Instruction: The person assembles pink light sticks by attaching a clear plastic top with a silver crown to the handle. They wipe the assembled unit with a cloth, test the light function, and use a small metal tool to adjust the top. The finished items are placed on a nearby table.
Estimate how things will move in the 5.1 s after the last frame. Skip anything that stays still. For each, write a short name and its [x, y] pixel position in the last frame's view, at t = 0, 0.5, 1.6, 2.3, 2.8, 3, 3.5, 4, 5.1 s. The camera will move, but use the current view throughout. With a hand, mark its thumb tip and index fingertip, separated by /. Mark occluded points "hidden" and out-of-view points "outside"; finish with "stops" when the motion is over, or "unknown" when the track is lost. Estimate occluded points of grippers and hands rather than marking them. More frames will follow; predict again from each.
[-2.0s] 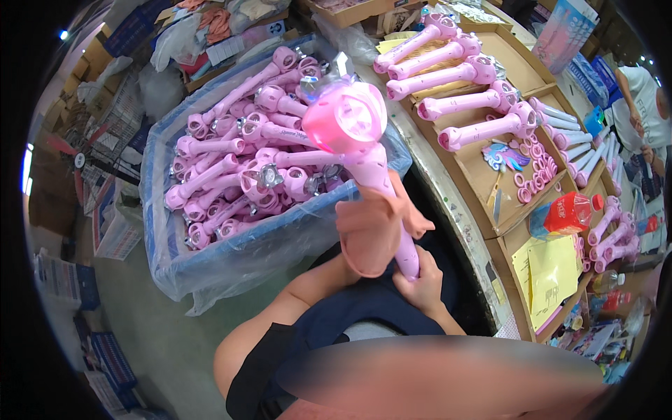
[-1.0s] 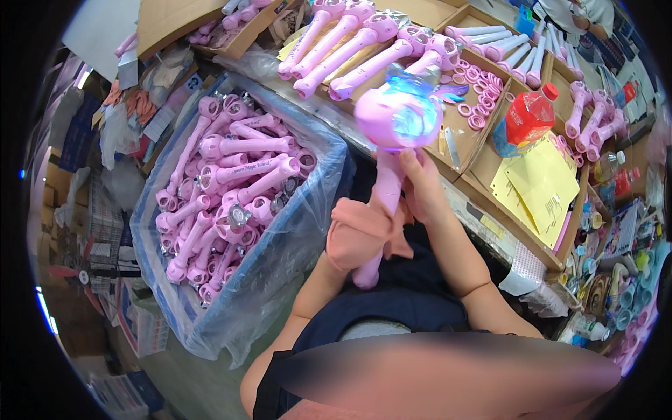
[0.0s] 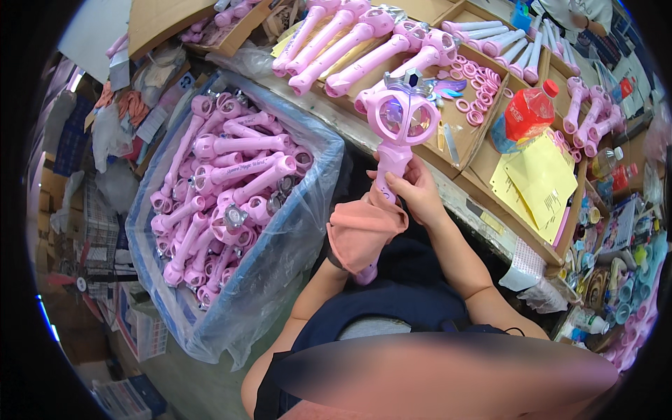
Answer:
pink light stick with silver crown: [390, 176] [386, 180] [411, 152] [381, 207] [379, 216] [378, 218] [381, 209] [386, 216] [380, 214]
salmon wiping cloth: [363, 229] [371, 203] [398, 261] [330, 208] [321, 208] [315, 207] [328, 216] [336, 221] [329, 215]
left hand: [398, 224]/[394, 211] [407, 204]/[406, 201] [393, 216]/[409, 222] [357, 158]/[329, 151] [368, 184]/[351, 161] [354, 170]/[350, 151] [383, 180]/[342, 159] [327, 169]/[350, 160] [313, 165]/[344, 153]
right hand: [385, 175]/[384, 150] [401, 146]/[381, 143] [404, 141]/[387, 129] [387, 230]/[398, 211] [387, 245]/[392, 220] [381, 250]/[379, 228] [386, 234]/[399, 218] [395, 244]/[407, 227] [379, 238]/[394, 222]

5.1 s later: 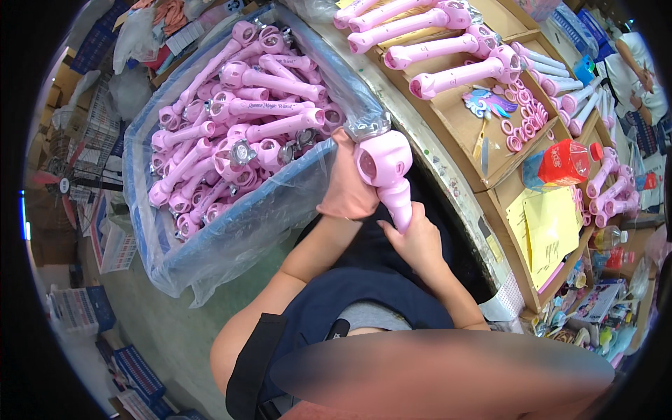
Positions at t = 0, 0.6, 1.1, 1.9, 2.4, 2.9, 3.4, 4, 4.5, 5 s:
pink light stick with silver crown: [397, 201] [399, 208] [395, 204] [375, 166] [393, 177] [384, 178] [394, 183] [392, 185] [379, 155] [397, 166]
salmon wiping cloth: [346, 184] [347, 186] [346, 180] [348, 176] [363, 184] [360, 183] [364, 186] [363, 187] [348, 164] [365, 170]
left hand: [349, 128]/[384, 127] [396, 171]/[415, 145] [397, 183]/[407, 141] [379, 130]/[404, 147] [387, 142]/[411, 158] [375, 127]/[403, 131] [391, 148]/[411, 171] [391, 146]/[410, 169] [342, 109]/[405, 134] [375, 113]/[427, 169]
right hand: [385, 223]/[404, 212] [401, 239]/[388, 233] [383, 236]/[390, 222] [422, 150]/[438, 128] [421, 142]/[438, 120] [425, 148]/[431, 120] [417, 144]/[448, 113] [412, 151]/[450, 117] [366, 244]/[372, 227] [371, 250]/[381, 229]

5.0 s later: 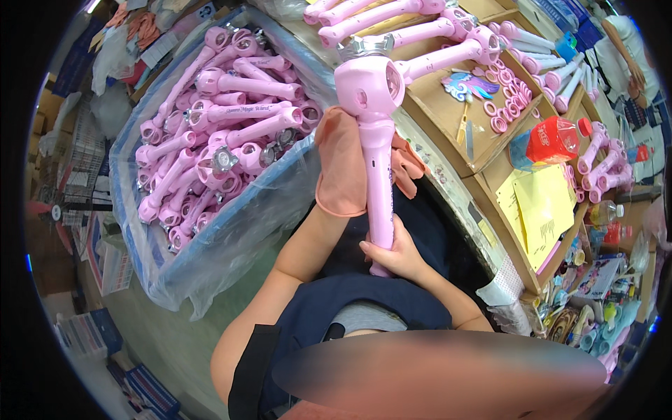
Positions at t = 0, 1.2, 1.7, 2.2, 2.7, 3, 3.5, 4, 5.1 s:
pink light stick with silver crown: [378, 157] [435, 183] [434, 183] [433, 182] [431, 182] [435, 181] [439, 190] [439, 192] [423, 168]
salmon wiping cloth: [344, 165] [411, 178] [412, 176] [409, 176] [407, 176] [410, 174] [411, 179] [412, 179] [397, 162]
small thin metal tool: hidden [479, 187] [473, 179] [477, 171] [476, 172] [480, 169] [481, 179] [470, 181] [481, 215]
left hand: [350, 106]/[409, 159] [446, 150]/[456, 163] [448, 148]/[454, 163] [447, 148]/[450, 158] [445, 149]/[450, 160] [451, 148]/[460, 159] [459, 153]/[461, 181] [458, 157]/[461, 192] [425, 130]/[436, 143]
right hand: [360, 246]/[369, 224] [475, 197]/[485, 191] [476, 179]/[486, 178] [476, 176]/[486, 175] [475, 175]/[485, 175] [481, 174]/[490, 174] [477, 186]/[486, 187] [476, 188]/[486, 188] [480, 219]/[487, 216]

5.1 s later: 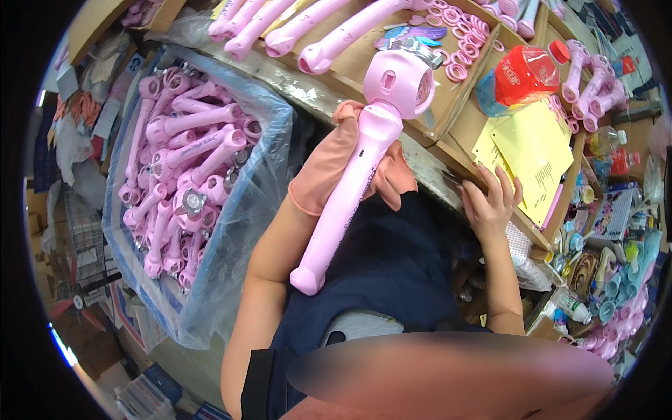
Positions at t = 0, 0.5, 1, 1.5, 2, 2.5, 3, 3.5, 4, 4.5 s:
pink light stick with silver crown: [365, 160] [331, 121] [297, 144] [352, 172] [369, 152] [363, 151] [348, 153] [330, 153] [315, 135] [317, 135]
salmon wiping cloth: [334, 163] [302, 166] [267, 161] [294, 180] [318, 178] [315, 171] [320, 189] [312, 193] [264, 178] [298, 185]
left hand: [356, 115]/[372, 126] [342, 114]/[345, 108] [285, 97]/[283, 79] [353, 141]/[339, 106] [281, 133]/[370, 118] [298, 126]/[369, 126] [350, 174]/[346, 168] [343, 153]/[347, 163] [292, 128]/[324, 131] [319, 139]/[330, 142]
right hand: [462, 185]/[468, 181] [357, 207]/[373, 183] [378, 225]/[346, 221] [356, 180]/[353, 186] [371, 155]/[357, 183] [364, 161]/[352, 184] [359, 164]/[343, 184] [373, 102]/[382, 70] [337, 235]/[345, 216] [334, 235]/[345, 214]

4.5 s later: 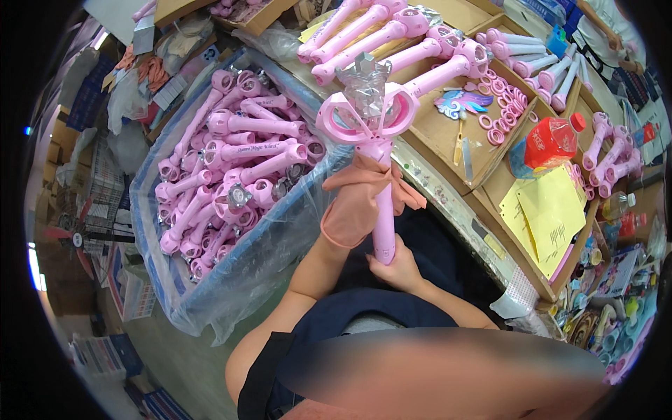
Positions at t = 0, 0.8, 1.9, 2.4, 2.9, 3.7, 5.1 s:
pink light stick with silver crown: [377, 166] [340, 193] [360, 191] [367, 194] [366, 202] [348, 170] [372, 165]
salmon wiping cloth: [357, 199] [324, 189] [335, 192] [336, 197] [335, 206] [325, 180] [355, 197]
small thin metal tool: hidden hidden [447, 187] [420, 189] [419, 193] [410, 209] [398, 242]
left hand: [385, 166]/[391, 172] [316, 137]/[366, 139] [329, 141]/[368, 150] [374, 170]/[391, 183] [351, 162]/[379, 186] [321, 131]/[374, 149] [387, 172]/[391, 172]
right hand: [366, 258]/[379, 243] [503, 208]/[508, 208] [430, 191]/[434, 174] [424, 207]/[427, 197] [428, 200]/[419, 206] [378, 255]/[402, 233] [366, 251]/[391, 240]

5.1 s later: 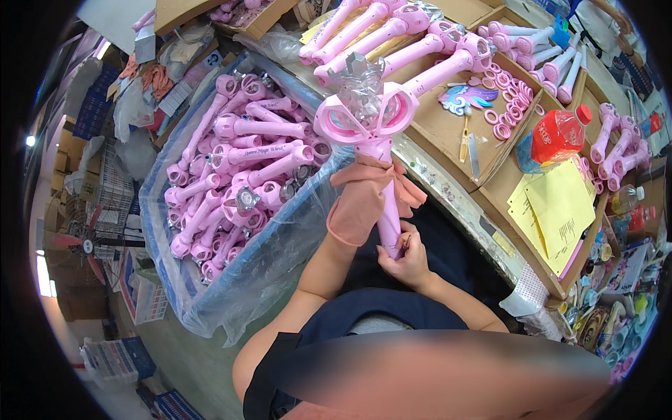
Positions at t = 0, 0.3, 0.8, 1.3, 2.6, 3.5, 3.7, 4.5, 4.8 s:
pink light stick with silver crown: [377, 165] [379, 164] [375, 165] [360, 177] [380, 184] [388, 152] [387, 155] [384, 161] [381, 167]
salmon wiping cloth: [361, 197] [357, 197] [360, 196] [331, 183] [349, 222] [365, 193] [369, 195] [366, 195] [351, 189]
small thin metal tool: [405, 241] [405, 244] [406, 243] [401, 233] [421, 204] [528, 224] stops
left hand: [392, 171]/[396, 171] [371, 148]/[397, 166] [392, 177]/[392, 169] [298, 140]/[377, 146] [386, 201]/[365, 150] [386, 152]/[404, 157] [399, 167]/[406, 169] [396, 163]/[407, 167] [358, 137]/[402, 158]
right hand: [375, 251]/[399, 239] [377, 253]/[401, 240] [379, 253]/[400, 239] [391, 247]/[400, 238] [425, 210]/[425, 209] [379, 250]/[394, 232] [381, 250]/[395, 232] [381, 254]/[395, 235] [380, 264]/[389, 246]

